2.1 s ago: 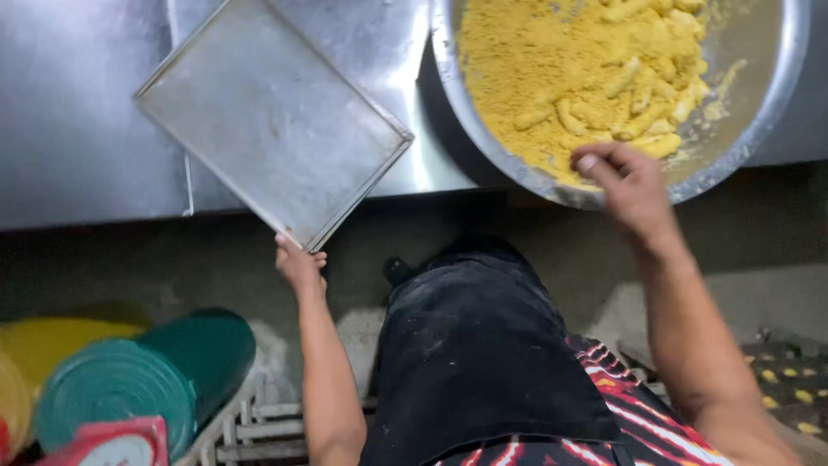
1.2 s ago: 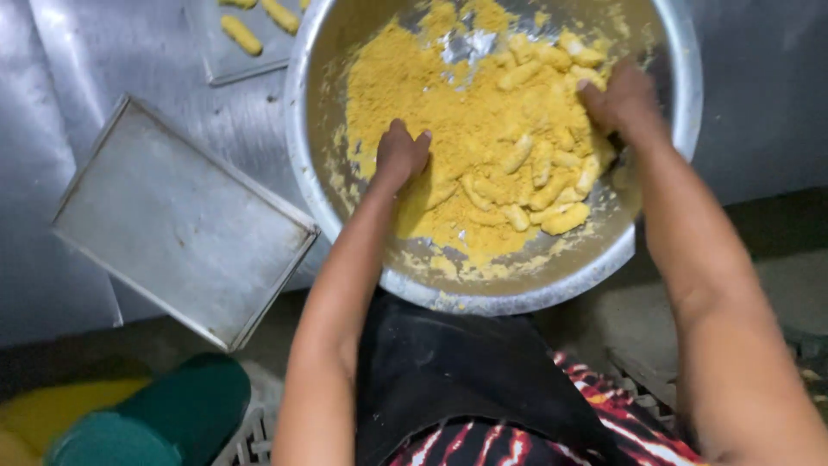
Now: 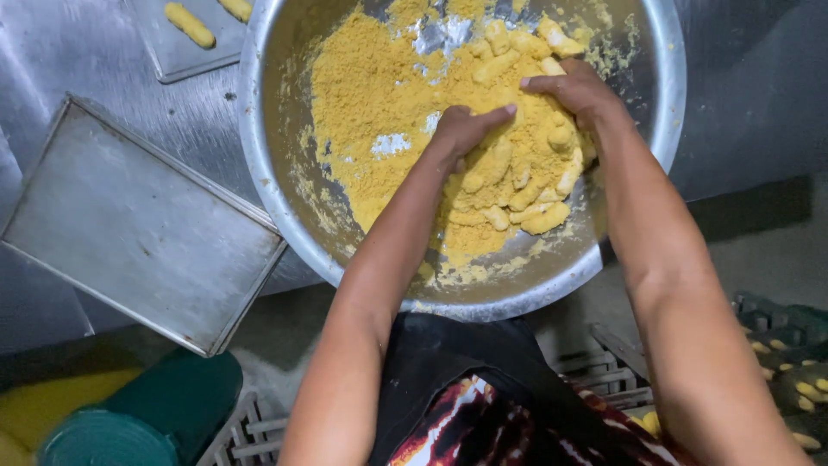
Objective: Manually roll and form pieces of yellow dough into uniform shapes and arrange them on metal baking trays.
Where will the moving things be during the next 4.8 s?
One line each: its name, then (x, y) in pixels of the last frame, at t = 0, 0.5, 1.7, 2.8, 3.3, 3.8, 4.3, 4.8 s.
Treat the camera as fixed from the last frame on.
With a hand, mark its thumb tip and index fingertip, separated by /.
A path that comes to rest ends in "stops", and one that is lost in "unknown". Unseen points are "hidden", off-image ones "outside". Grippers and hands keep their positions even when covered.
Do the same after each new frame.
scooped heap of yellow dough pieces: (524, 149) (506, 181) (478, 216) (407, 211) (414, 201) (398, 254) stops
left hand: (512, 111)/(488, 127) (365, 128)/(331, 136) (458, 188)/(434, 187) (402, 170)/(390, 154) (424, 167)/(408, 141) (409, 112)/(409, 99) (461, 169)/(463, 126) (421, 165)/(426, 156)
right hand: (522, 83)/(531, 78) (528, 76)/(561, 74) (483, 166)/(475, 178) (411, 155)/(404, 128) (478, 146)/(469, 115) (461, 114)/(461, 98) (531, 39)/(460, 51) (507, 139)/(528, 124)

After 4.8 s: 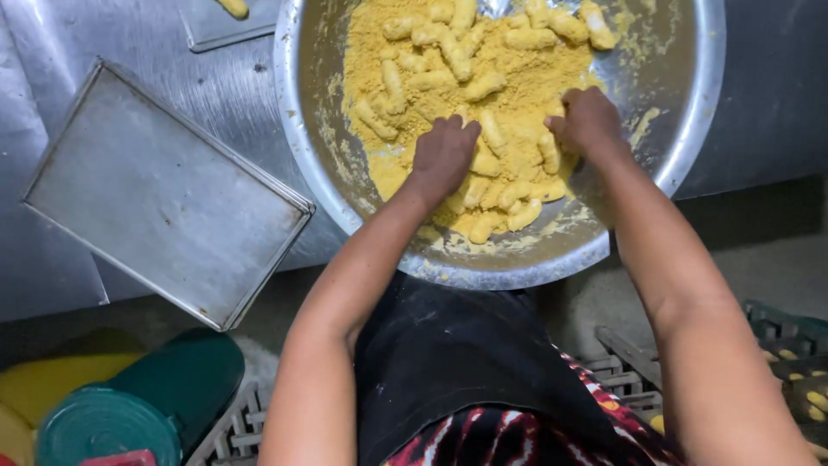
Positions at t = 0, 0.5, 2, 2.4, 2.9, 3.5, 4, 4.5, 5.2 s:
handful of yellow dough rolls: hidden (466, 125) (465, 112) (473, 111) (293, 169) (106, 184) (106, 180) (125, 181) (119, 183)
left hand: (464, 143)/(469, 133) (483, 135)/(478, 123) (470, 124)/(461, 112) (443, 116)/(424, 80) (235, 219)/(241, 188) (38, 223)/(36, 211) (45, 238)/(38, 225) (111, 211)/(109, 201) (90, 239)/(94, 235)
right hand: (546, 124)/(566, 111) (591, 87)/(597, 78) (476, 142)/(495, 132) (495, 107)/(485, 89) (235, 201)/(227, 168) (57, 199)/(40, 184) (70, 172)/(52, 150) (124, 182)/(101, 169) (110, 217)/(76, 202)

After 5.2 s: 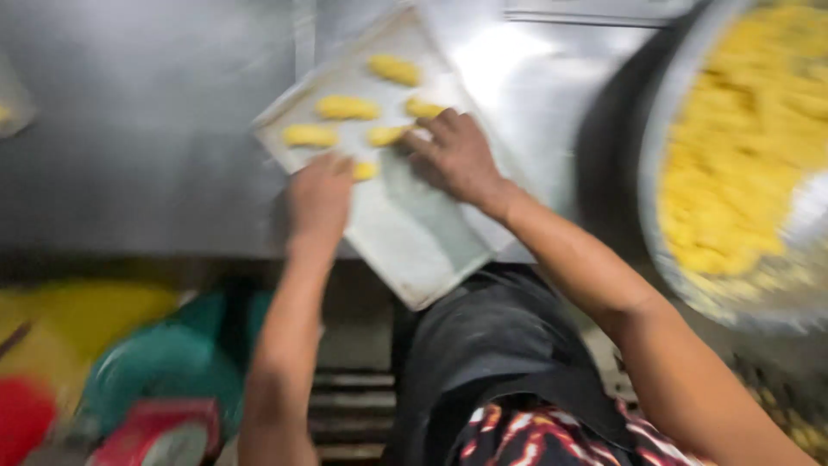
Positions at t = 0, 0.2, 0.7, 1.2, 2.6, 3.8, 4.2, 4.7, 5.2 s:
handful of yellow dough rolls: (362, 123) (343, 135) stops
handful of yellow dough rolls: hidden hidden hidden (728, 151) outside (388, 203) (394, 190) (388, 203) (404, 211)
left hand: (347, 173)/(347, 170) (350, 201)/(343, 176) (691, 138)/(690, 113) (689, 120)/(683, 102) (652, 155)/(649, 147) (356, 227)/(355, 225) (350, 231)/(352, 222) (419, 226)/(430, 200) (384, 179)/(386, 171)
right hand: (418, 157)/(406, 132) (560, 166)/(555, 154) (686, 164)/(711, 151) (735, 169)/(751, 139) outside (397, 213)/(394, 191) (411, 187)/(417, 165) (452, 205)/(444, 186) (458, 168)/(455, 152)

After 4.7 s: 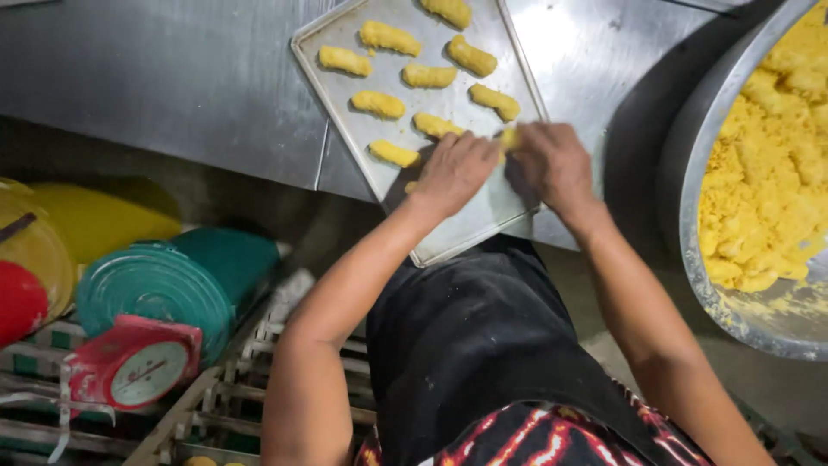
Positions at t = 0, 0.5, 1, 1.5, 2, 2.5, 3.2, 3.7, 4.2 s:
handful of yellow dough rolls: (453, 140) (461, 155) stops
handful of yellow dough rolls: hidden hidden hidden hidden hidden hidden (762, 170) outside (568, 168)
left hand: (485, 166)/(503, 142) (458, 112)/(461, 105) (447, 122)/(455, 108) (415, 200)/(422, 183) (393, 176)/(401, 160) (594, 185)/(602, 162) (678, 186)/(674, 173) (773, 182)/(800, 163) (456, 226)/(454, 208)
right hand: (521, 154)/(521, 130) (534, 118)/(538, 100) (521, 95)/(516, 73) (508, 184)/(507, 166) (536, 190)/(539, 165) (750, 179)/(769, 179) (790, 189)/(815, 176) outside (562, 209)/(560, 173)

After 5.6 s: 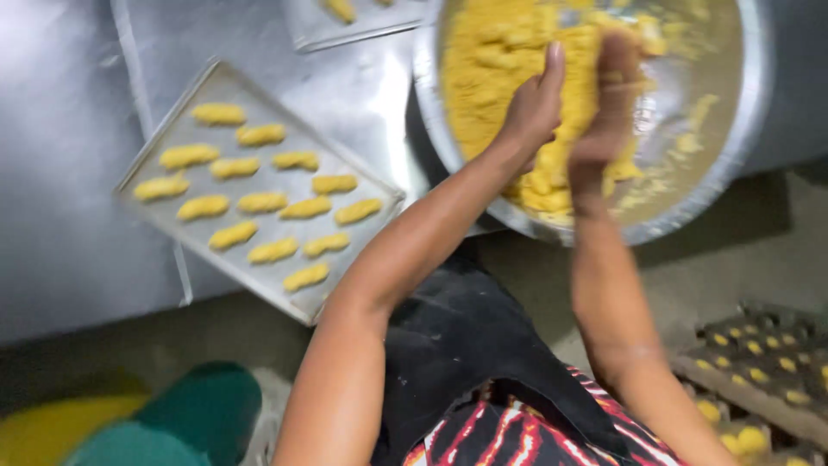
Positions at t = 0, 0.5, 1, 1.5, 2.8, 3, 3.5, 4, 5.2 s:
metal baking tray with dark rim: (259, 192) (259, 192) (259, 192) (251, 223) outside outside (189, 10) stops
plain silver baking tray: hidden hidden hidden hidden (306, 195) (306, 195) (301, 197) (296, 190) (270, 199)
left hand: (559, 53)/(555, 108) (538, 191)/(549, 150) (269, 344)/(257, 342) (281, 351)/(288, 353) (147, 103)/(143, 95) (142, 89)/(132, 81) (322, 302)/(330, 318) (309, 302)/(324, 298) (514, 163)/(516, 149)
right hand: (643, 68)/(620, 39) (765, 62)/(701, 49) (277, 256)/(261, 249) (312, 249)/(317, 230) (317, 50)/(313, 38) (319, 32)/(315, 16) (376, 181)/(397, 169) (386, 215)/(403, 192) (594, 176)/(591, 152)

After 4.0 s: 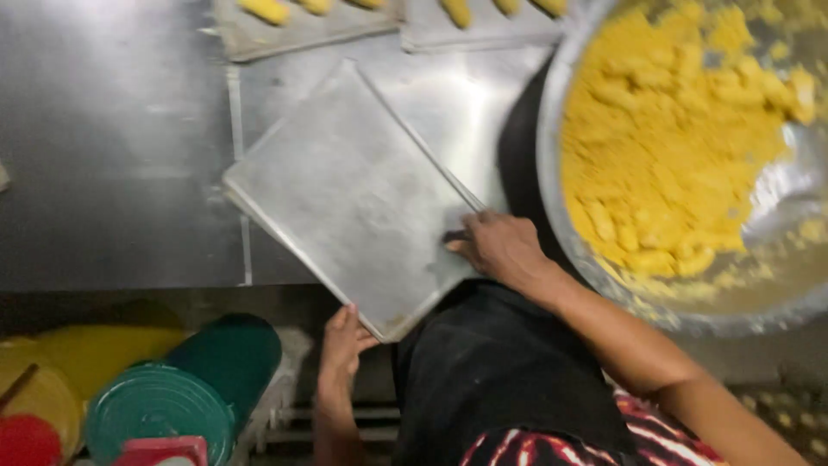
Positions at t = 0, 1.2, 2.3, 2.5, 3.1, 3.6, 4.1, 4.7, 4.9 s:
plain silver baking tray: (362, 201) (337, 206) stops
handful of yellow dough rolls: hidden hidden (638, 180) (620, 136) (638, 144) (664, 192) (390, 246) (240, 192) (243, 193)
handful of yellow dough rolls: hidden (676, 222) (725, 221) (688, 234) (778, 210) (751, 200) (455, 208) (255, 160) (265, 157)
left hand: (353, 306)/(366, 303) (584, 213)/(588, 199) (665, 190)/(652, 172) (627, 160)/(626, 137) (663, 144)/(650, 120) (703, 190)/(688, 162) (401, 248)/(407, 214) (225, 194)/(233, 188) (227, 195)/(234, 188)
right hand: (451, 250)/(471, 229) (668, 242)/(668, 215) (714, 242)/(719, 219) (682, 249)/(688, 225) (808, 209)/(781, 182) (750, 197)/(734, 164) (440, 219)/(432, 192) (270, 168)/(259, 150) (278, 169)/(265, 147)

